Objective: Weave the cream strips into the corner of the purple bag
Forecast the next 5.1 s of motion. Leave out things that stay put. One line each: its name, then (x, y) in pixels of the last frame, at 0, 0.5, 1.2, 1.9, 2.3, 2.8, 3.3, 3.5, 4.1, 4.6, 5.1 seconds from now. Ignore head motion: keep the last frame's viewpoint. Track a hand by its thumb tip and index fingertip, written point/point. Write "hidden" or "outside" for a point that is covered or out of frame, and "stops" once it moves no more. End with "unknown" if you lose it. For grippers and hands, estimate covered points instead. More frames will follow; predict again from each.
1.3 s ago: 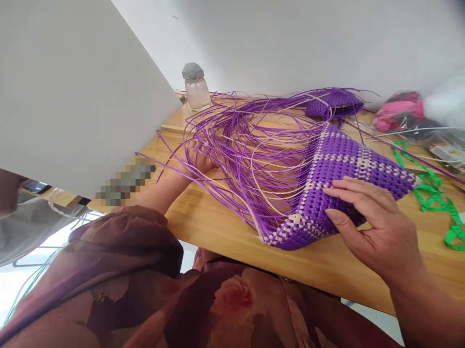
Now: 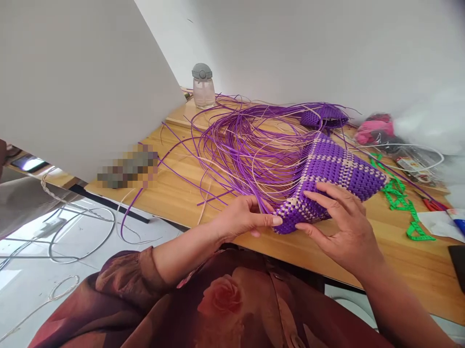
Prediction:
purple and cream woven bag: (331, 179) (328, 178) (347, 195) (355, 200) (322, 189) (321, 190) (323, 189) (321, 190) (321, 197) (316, 188) (318, 191)
left hand: (286, 225)/(273, 215) (292, 206)/(291, 200) (312, 252)/(308, 237) (328, 296)/(315, 274) (302, 267)/(289, 243) (308, 258)/(296, 233) (315, 268)/(295, 234) (312, 266)/(294, 241) (325, 266)/(297, 242) (319, 265)/(293, 229) (319, 262)/(291, 229)
right hand: (299, 218)/(307, 193) (292, 219)/(317, 187) (300, 248)/(345, 211) (381, 164)/(369, 169) (340, 161)/(333, 161) (341, 158)/(333, 151) (344, 158)/(336, 155) (342, 158)/(335, 153) (345, 158)/(349, 156) (310, 201)/(309, 208) unknown

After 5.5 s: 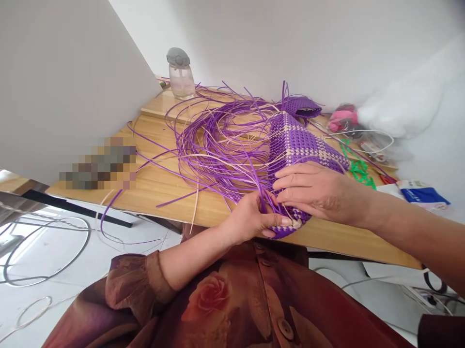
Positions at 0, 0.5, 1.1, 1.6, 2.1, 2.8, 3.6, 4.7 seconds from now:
cream plastic strip: hidden (292, 207) (284, 201) (285, 200) (283, 200) (299, 228) (280, 223) (275, 214)
left hand: (302, 227)/(281, 207) (300, 224)/(275, 211) (274, 213)/(261, 202) (284, 224)/(282, 205) (303, 225)/(282, 211) (301, 219)/(279, 208) (296, 212)/(269, 212) (294, 208)/(272, 206)
right hand: (287, 201)/(279, 204) (297, 198)/(304, 208) (282, 193)/(288, 204) (285, 191)/(285, 200) (283, 191)/(282, 198) (278, 203)/(284, 203) (275, 198)/(274, 199) (283, 198)/(289, 202)

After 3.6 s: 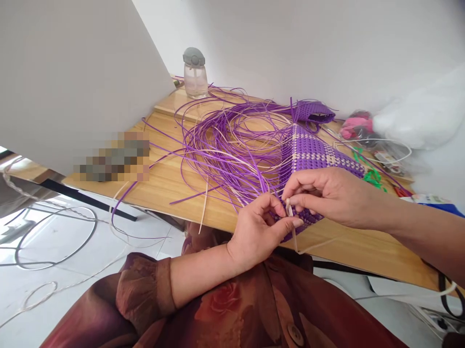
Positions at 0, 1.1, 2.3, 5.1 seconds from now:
purple and cream woven bag: (314, 172) (314, 173) (319, 177) (326, 173)
cream plastic strip: (294, 230) (288, 221) (290, 221) (289, 216)
left hand: (312, 221)/(281, 217) (310, 216)/(284, 212) (313, 210)/(292, 215) (299, 182)/(290, 190)
right hand: (290, 204)/(287, 205) (297, 204)/(303, 209) (277, 190)/(289, 189) unknown

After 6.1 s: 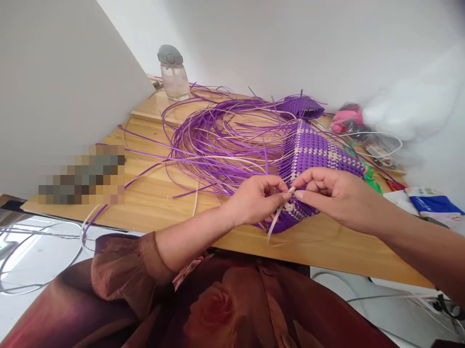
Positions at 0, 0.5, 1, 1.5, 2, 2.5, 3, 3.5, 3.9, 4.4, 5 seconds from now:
purple and cream woven bag: (317, 170) (314, 170) (327, 175) (323, 173) (322, 174) (319, 175) (322, 175) stops
cream plastic strip: (274, 222) (282, 229) (278, 241) (289, 245) (311, 243) (314, 247) (303, 240) (299, 239) (299, 237) (300, 228) (318, 225)
left hand: (298, 200)/(286, 201) (299, 200)/(288, 208) (292, 216)/(289, 219) (307, 230)/(305, 205) (330, 236)/(310, 219) (329, 238)/(300, 214) (329, 224)/(302, 220) (325, 225)/(304, 221) (321, 217)/(305, 220) (319, 208)/(299, 217) (316, 207)/(300, 217)
right hand: (291, 194)/(294, 195) (295, 193)/(292, 196) (305, 211)/(297, 205) (311, 213)/(305, 207) (319, 213)/(311, 211) (308, 207)/(312, 215) (307, 209)/(314, 219) (311, 213)/(313, 219) (309, 213)/(306, 210) (303, 236)/(305, 243) (321, 230)/(335, 244)

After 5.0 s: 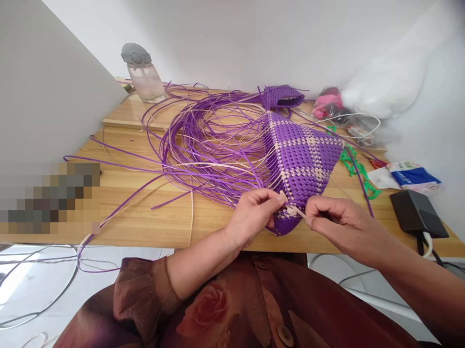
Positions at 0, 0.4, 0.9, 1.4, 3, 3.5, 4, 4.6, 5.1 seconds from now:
cream plastic strip: (302, 214) (319, 229) (315, 230) (338, 248) (321, 180) (359, 172) (259, 156) (258, 151) (271, 157)
purple plastic strip: (362, 184) (362, 184) (317, 207) (348, 223) stops
left hand: (297, 197)/(284, 208) (300, 204)/(285, 207) (293, 203)/(281, 205) (298, 203)/(281, 205) (296, 201)/(277, 206) stops
right hand: (306, 218)/(320, 230) (308, 212)/(304, 207) (311, 212)/(305, 213) (300, 220)/(292, 211) (283, 174)/(297, 187) unknown

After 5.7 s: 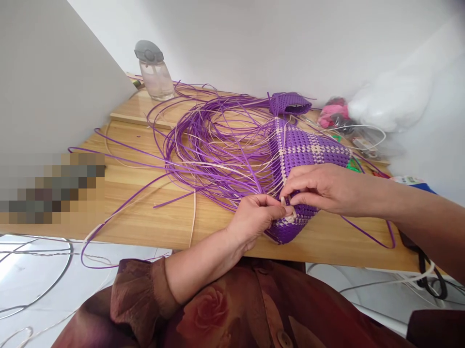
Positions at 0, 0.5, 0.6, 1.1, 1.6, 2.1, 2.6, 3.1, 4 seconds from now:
cream plastic strip: (281, 162) (293, 154) (293, 154) (280, 161) (283, 164) (283, 166) (284, 166) (277, 164) (265, 162)
purple plastic strip: (369, 237) (369, 237) (369, 237) (369, 237) (339, 216) (316, 200) (288, 201) (281, 202) (271, 205)
right hand: (290, 199)/(283, 205) (290, 197)/(290, 200) (290, 196)/(290, 201) (315, 194)/(308, 182) (314, 200)/(312, 199) (323, 193)/(328, 207) (289, 200)/(291, 200) (289, 199)/(285, 204) (291, 195)/(274, 200)

